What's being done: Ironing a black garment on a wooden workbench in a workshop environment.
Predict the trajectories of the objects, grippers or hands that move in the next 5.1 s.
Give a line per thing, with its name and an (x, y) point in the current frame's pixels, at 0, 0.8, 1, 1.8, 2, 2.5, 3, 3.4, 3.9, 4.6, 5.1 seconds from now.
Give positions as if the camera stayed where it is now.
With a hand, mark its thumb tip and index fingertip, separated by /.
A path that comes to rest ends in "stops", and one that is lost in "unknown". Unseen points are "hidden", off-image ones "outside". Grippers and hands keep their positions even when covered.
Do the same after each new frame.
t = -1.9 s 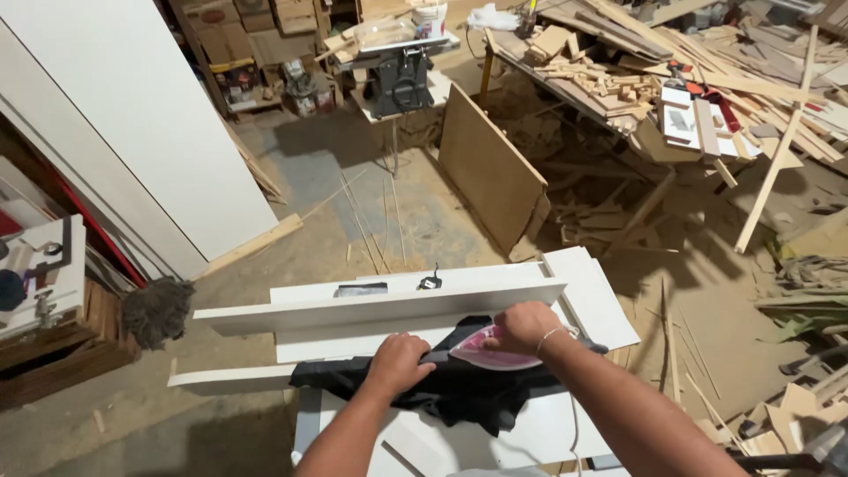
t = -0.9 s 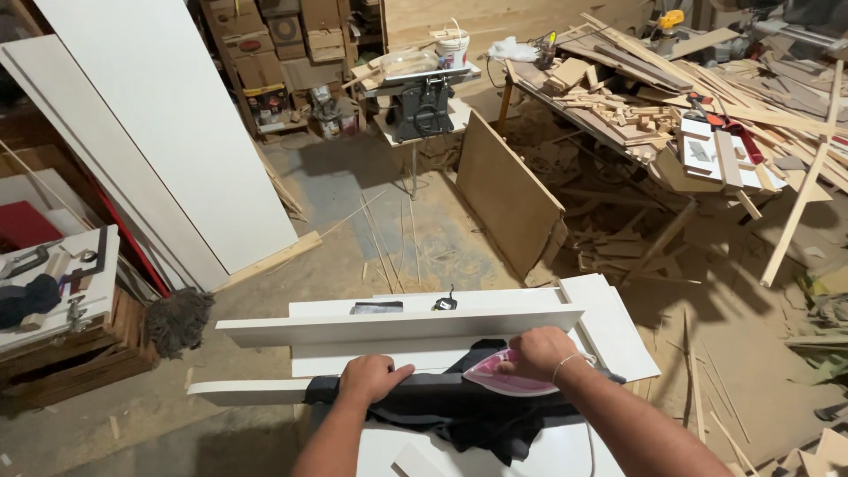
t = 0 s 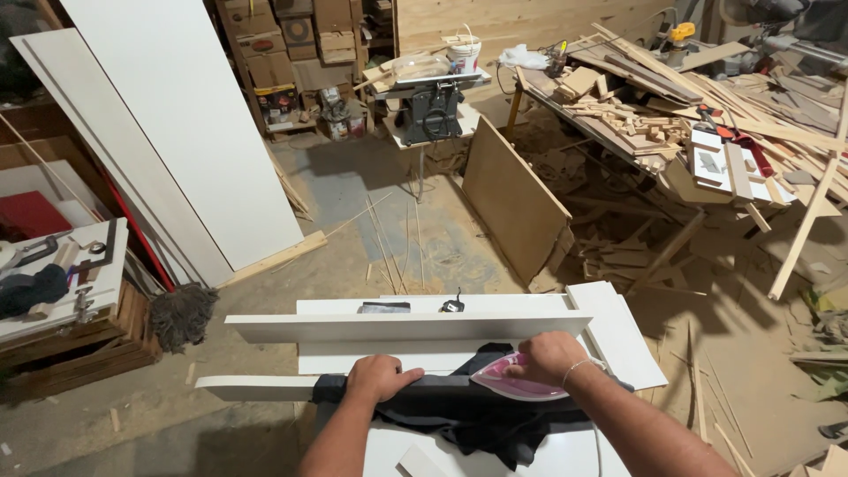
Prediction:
pink and white clothes iron: (522, 378) (522, 378) (523, 379) (522, 378) (523, 377) (523, 378) (523, 378) (523, 378) (521, 378) (490, 379) (575, 379)
right hand: (504, 373)/(534, 367) (504, 373)/(533, 368) (503, 372)/(536, 366) (501, 375)/(533, 368) (501, 374)/(534, 368) (503, 373)/(535, 368) (501, 374)/(533, 368) (501, 374)/(533, 370) (502, 372)/(534, 367) (472, 371)/(492, 361) (559, 373)/(585, 372)

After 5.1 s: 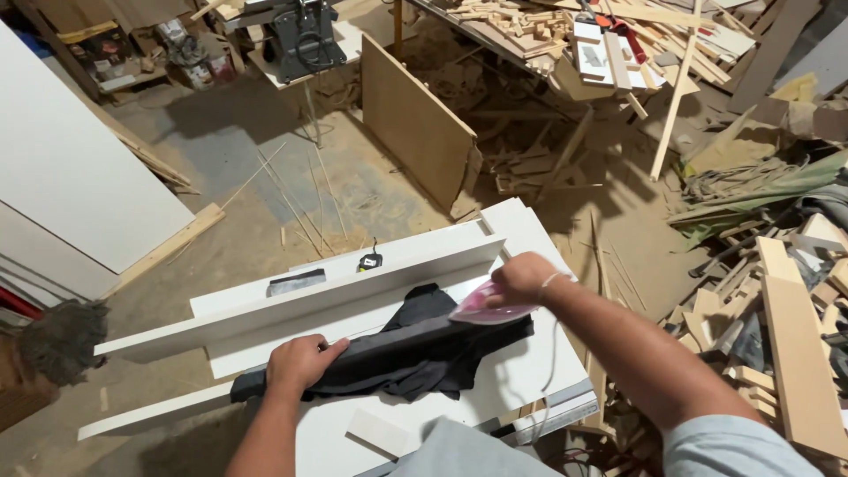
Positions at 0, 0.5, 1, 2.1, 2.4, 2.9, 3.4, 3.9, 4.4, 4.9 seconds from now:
pink and white clothes iron: (496, 305) (502, 301) (423, 324) (525, 294) (507, 301) (438, 321) (405, 335) (485, 309) (513, 296) (514, 295)
right hand: (481, 304)/(504, 295) (490, 301)/(508, 290) (404, 327)/(428, 311) (516, 293)/(535, 284) (496, 301)/(518, 293) (423, 322)/(444, 310) (388, 336)/(407, 320) (470, 308)/(493, 297) (499, 289)/(523, 285) (503, 289)/(525, 285)

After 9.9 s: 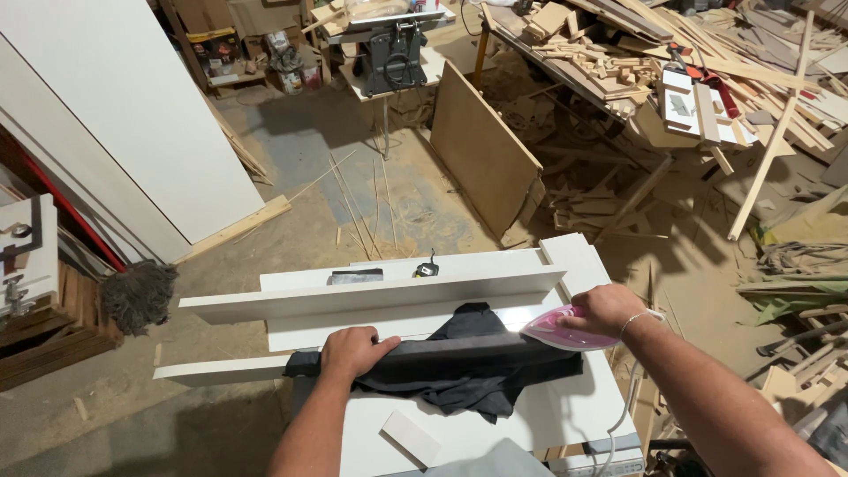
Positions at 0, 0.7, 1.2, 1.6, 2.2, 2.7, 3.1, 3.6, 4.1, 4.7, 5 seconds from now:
pink and white clothes iron: (572, 327) (572, 327) (573, 328) (571, 329) (571, 329) (567, 332) (524, 340) (476, 344) (475, 342) (476, 344) (465, 347)
left hand: (399, 339)/(374, 349) (398, 339)/(375, 348) (398, 339)/(375, 348) (399, 339)/(374, 349) (398, 340)/(375, 349) (397, 341)/(374, 351) (396, 342)/(374, 349) (400, 347)/(377, 350) (411, 350)/(397, 342) (419, 362)/(410, 351) (398, 366)/(381, 356)
right hand: (560, 319)/(583, 319) (560, 319)/(583, 319) (560, 319)/(584, 319) (560, 320)/(583, 320) (560, 320)/(585, 322) (554, 326)/(579, 324) (508, 334)/(536, 332) (460, 340)/(484, 334) (456, 339)/(480, 331) (465, 338)/(481, 331) (447, 343)/(470, 333)

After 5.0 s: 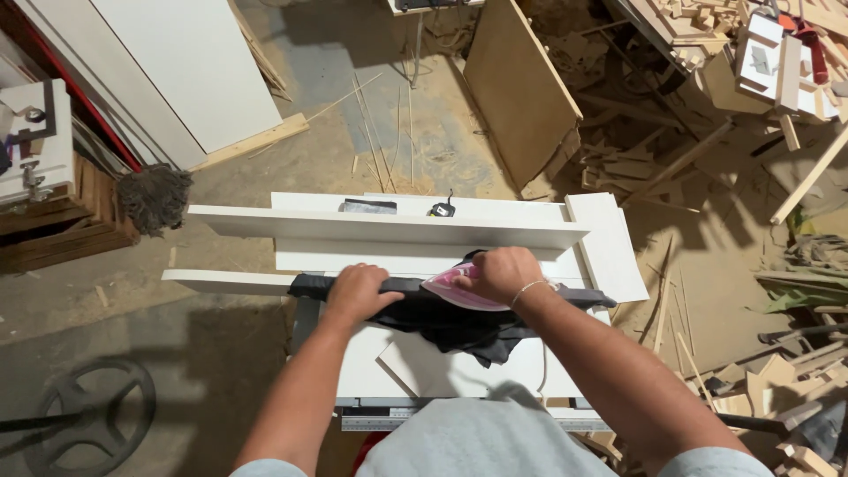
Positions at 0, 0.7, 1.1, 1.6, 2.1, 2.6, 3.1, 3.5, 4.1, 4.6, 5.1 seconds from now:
pink and white clothes iron: (470, 286) (431, 288) stops
left hand: (400, 296)/(385, 284) (364, 297)/(353, 281) stops
right hand: (453, 280)/(478, 274) (409, 282)/(438, 274) stops

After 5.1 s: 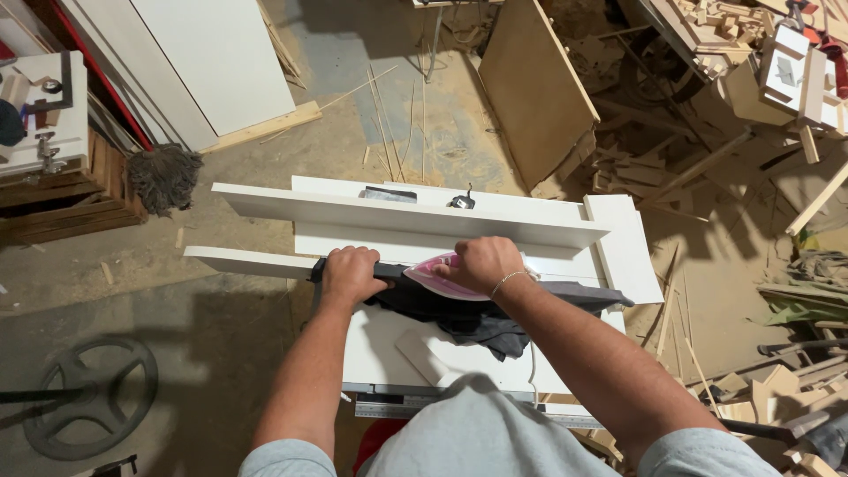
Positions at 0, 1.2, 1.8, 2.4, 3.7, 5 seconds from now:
pink and white clothes iron: (453, 277) (453, 277) (453, 277) (452, 277) (465, 274) (587, 283)
left hand: (385, 281)/(376, 264) (385, 278)/(375, 265) (384, 280)/(375, 264) (384, 281)/(374, 265) (385, 284)/(376, 264) (496, 295)/(481, 267)
right hand: (433, 269)/(462, 263) (432, 268)/(461, 262) (432, 268)/(462, 262) (433, 268)/(462, 263) (444, 269)/(468, 260) (575, 278)/(594, 274)

